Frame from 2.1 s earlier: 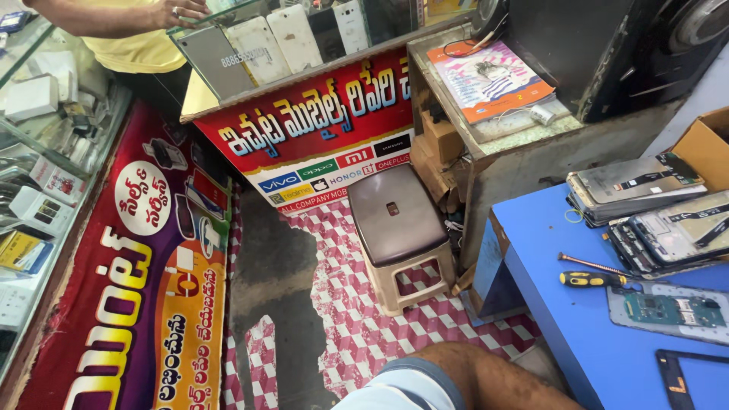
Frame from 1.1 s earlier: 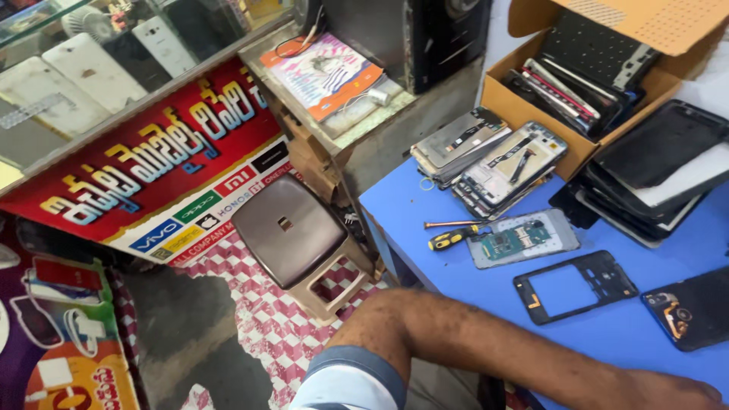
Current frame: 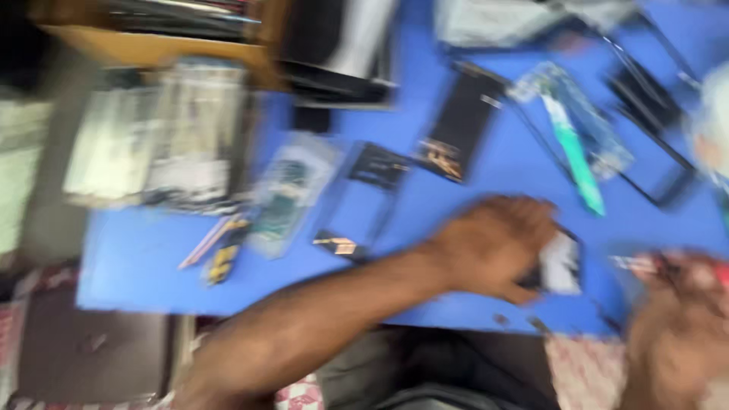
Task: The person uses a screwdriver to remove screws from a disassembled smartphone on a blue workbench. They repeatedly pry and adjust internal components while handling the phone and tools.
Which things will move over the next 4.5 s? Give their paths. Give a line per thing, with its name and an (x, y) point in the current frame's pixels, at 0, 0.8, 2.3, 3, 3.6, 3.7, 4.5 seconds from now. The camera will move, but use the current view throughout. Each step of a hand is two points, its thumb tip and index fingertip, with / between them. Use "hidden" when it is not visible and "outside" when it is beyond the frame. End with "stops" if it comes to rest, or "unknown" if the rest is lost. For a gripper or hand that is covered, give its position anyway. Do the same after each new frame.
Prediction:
disassembled smartphone with silver plate: (544, 262) (569, 264) stops
left hand: (532, 297)/(548, 229) (548, 300)/(566, 239) (547, 300)/(563, 243) (549, 298)/(564, 242) (548, 298)/(563, 241) stops
right hand: (653, 250)/(664, 247) (654, 255)/outside (647, 259)/outside (644, 260)/(728, 267) (643, 259)/(727, 267) (643, 257)/(728, 266) (638, 261)/(719, 271)

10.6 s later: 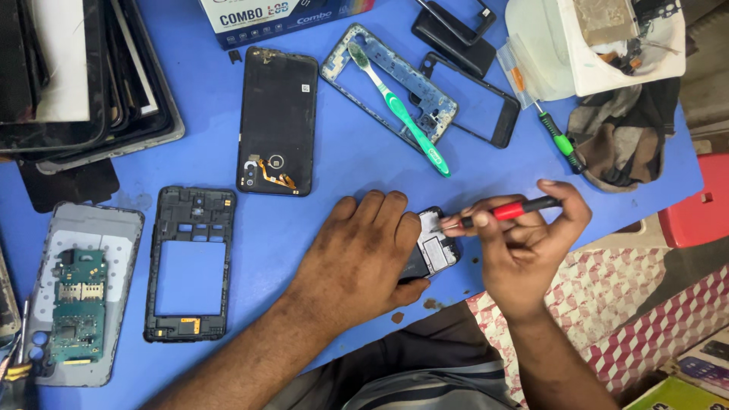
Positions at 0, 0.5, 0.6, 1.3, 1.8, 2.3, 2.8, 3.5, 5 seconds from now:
red and black precision screwdriver: (505, 212) (497, 221) (500, 213) (493, 219) (493, 223) (495, 226) (497, 227) (494, 225) (503, 221)
right hand: (478, 216)/(532, 192) (476, 219)/(532, 192) (475, 220)/(530, 193) (470, 222)/(525, 200) (470, 225)/(527, 203) (469, 226)/(527, 207) (470, 227)/(526, 208) (468, 228)/(524, 208) (476, 222)/(533, 200)

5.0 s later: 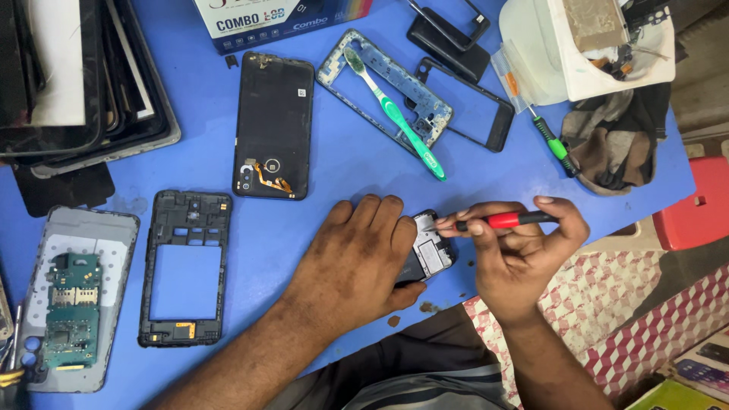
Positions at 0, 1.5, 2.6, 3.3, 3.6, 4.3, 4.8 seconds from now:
red and black precision screwdriver: (500, 221) (556, 196) (537, 197) (494, 238) (523, 266) (507, 220) (506, 225)
disassembled smartphone with silver plate: (413, 251) (452, 245) (416, 202) (385, 236) (386, 230) stops
left hand: (415, 295)/(396, 241) (426, 267)/(433, 232) (412, 216)/(393, 177) (392, 207)/(379, 181) (384, 212)/(370, 191) (386, 213)/(371, 192) (392, 219)/(371, 191)
right hand: (473, 222)/(529, 199) (569, 192)/(597, 172) (522, 196)/(565, 167) (490, 244)/(502, 234) (519, 260)/(523, 245) (506, 225)/(501, 215) (499, 229)/(496, 217)

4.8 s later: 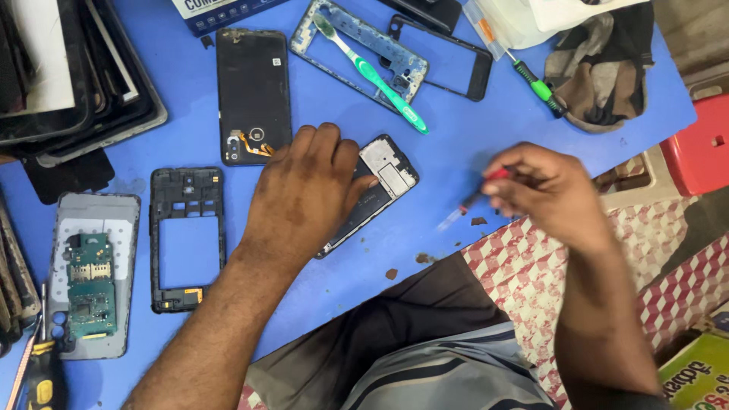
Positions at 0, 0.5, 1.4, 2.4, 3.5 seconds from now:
red and black precision screwdriver: (490, 182) (570, 190) (599, 206) (627, 215) (503, 142)
disassembled smartphone with silver plate: (359, 196) (380, 197) stops
left hand: (371, 187)/(346, 162) (408, 221)/(371, 143) (517, 316)/(519, 287) (427, 278)/(406, 253) (382, 247)/(355, 184)
right hand: (482, 187)/(479, 176) (568, 194)/(573, 187) (620, 192)/(619, 201) (658, 208)/(645, 218) (501, 148)/(549, 99)

